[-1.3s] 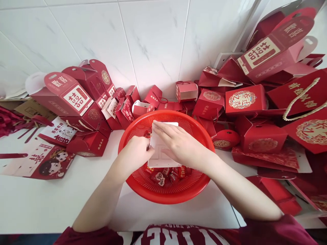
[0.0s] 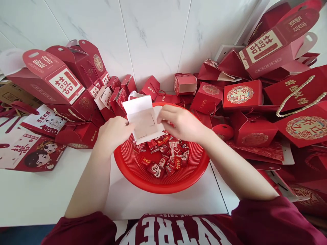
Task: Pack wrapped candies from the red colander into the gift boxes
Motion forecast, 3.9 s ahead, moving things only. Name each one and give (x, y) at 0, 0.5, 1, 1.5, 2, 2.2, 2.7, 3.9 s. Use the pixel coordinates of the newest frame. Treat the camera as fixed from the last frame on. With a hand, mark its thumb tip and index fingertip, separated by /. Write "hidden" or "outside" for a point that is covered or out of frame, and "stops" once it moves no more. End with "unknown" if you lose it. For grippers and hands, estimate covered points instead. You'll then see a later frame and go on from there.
red gift box with white interior: (145, 122) (148, 126) (148, 126) (162, 136) (158, 131) (161, 135) (159, 136) (162, 142)
white snack packet with red hearts: (175, 148) (179, 142) (182, 138) (195, 122) (166, 138) (168, 166) stops
small dark red box with gold lettering: (269, 185) (269, 185) (269, 185) (269, 185) (269, 185) (252, 180) (251, 177) (148, 117)
left hand: (131, 127)/(126, 136) (133, 131)/(127, 139) (133, 130)/(126, 139) (149, 137)/(142, 146) (151, 136)/(142, 146) (152, 136)/(142, 145) (151, 137)/(142, 146) (154, 137)/(145, 147)
right hand: (166, 122)/(158, 125) (180, 150)/(169, 146) (182, 140)/(181, 141) (195, 121)/(196, 116) (208, 131)/(207, 115) (247, 162)/(253, 166) (259, 183)/(246, 160) (152, 114)/(143, 103)

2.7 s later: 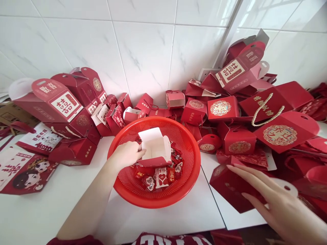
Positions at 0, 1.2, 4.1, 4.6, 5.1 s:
red gift box with white interior: (153, 149) (156, 155) (163, 157) (148, 160) (147, 157)
small dark red box with gold lettering: (238, 185) (143, 131) (157, 100) stops
right hand: (247, 191)/(231, 168) (146, 128)/(138, 119) (181, 169)/(175, 168) (167, 165)/(169, 170) (168, 166)/(165, 170)

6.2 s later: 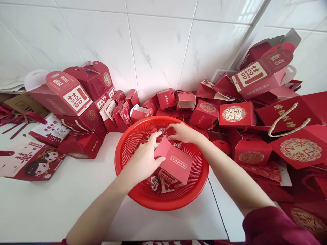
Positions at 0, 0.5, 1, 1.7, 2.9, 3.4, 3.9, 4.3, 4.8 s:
red gift box with white interior: (172, 163) (151, 159) (151, 149) (151, 163) (150, 153) (154, 167) (153, 169) (154, 160) (145, 140)
flat red snack packet with gold print: hidden (184, 137) (176, 145) (167, 147) (182, 152) (168, 159) (159, 164) (153, 167) (143, 143)
left hand: (166, 157)/(163, 137) (171, 182)/(160, 181) (176, 156)/(172, 149) (165, 139)/(165, 150) (143, 142)/(141, 139) (149, 154)/(140, 162) (149, 153)/(140, 162) (146, 146)/(139, 156) (131, 130)/(125, 136)
right hand: (169, 138)/(167, 133) (184, 137)/(178, 131) (185, 142)/(175, 131) (173, 144)/(168, 154) (177, 157)/(168, 149) unknown

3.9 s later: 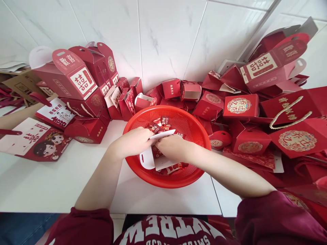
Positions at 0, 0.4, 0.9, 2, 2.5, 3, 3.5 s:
red gift box with white interior: (159, 151) (160, 144) (151, 124) (165, 139) (162, 140) (159, 150) (159, 150)
white snack packet with red hearts: (174, 168) (174, 168) (170, 165) (188, 141) (191, 140) (180, 131) (179, 133)
flat red snack packet with gold print: (165, 146) (158, 150) (151, 127) (166, 142) (163, 141) hidden hidden
left hand: (156, 137)/(146, 145) (153, 130)/(145, 139) (140, 113)/(133, 119) (167, 124)/(163, 123) (182, 147)/(175, 150) (179, 135)/(178, 137) (179, 138)/(177, 138)

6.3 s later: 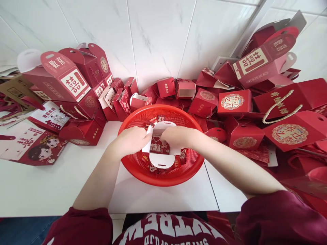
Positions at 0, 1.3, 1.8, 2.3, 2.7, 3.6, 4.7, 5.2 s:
red gift box with white interior: (162, 146) (162, 135) (163, 122) (167, 129) (163, 131) stops
white snack packet with red hearts: hidden (160, 138) (160, 124) (163, 129) (159, 133) stops
left hand: (151, 134)/(140, 144) (158, 148)/(163, 122) (154, 136)/(161, 109) (156, 139)/(169, 116) (155, 141)/(166, 119) (158, 140)/(166, 118) (156, 140)/(166, 117) (155, 140)/(166, 117)

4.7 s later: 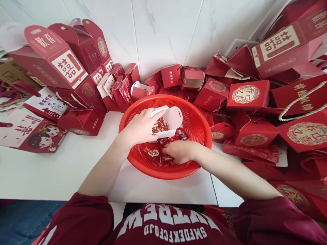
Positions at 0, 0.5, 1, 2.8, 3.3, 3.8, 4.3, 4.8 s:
red gift box with white interior: (164, 123) (164, 123) (164, 123) (166, 121) (166, 121) (166, 121) (160, 124) (164, 138)
white snack packet with red hearts: (160, 126) (160, 125) (160, 126) hidden (160, 125) (160, 125) (160, 126) (164, 138)
small red and white wrapped candy: hidden hidden hidden (171, 123) (178, 125) (184, 127) (191, 129) (182, 123)
left hand: (157, 133)/(168, 108) (155, 133)/(168, 109) (155, 133)/(168, 113) (165, 121)/(166, 118) unknown
right hand: (174, 161)/(168, 158) (170, 160)/(161, 163) (164, 162)/(160, 165) (174, 126)/(169, 116) unknown

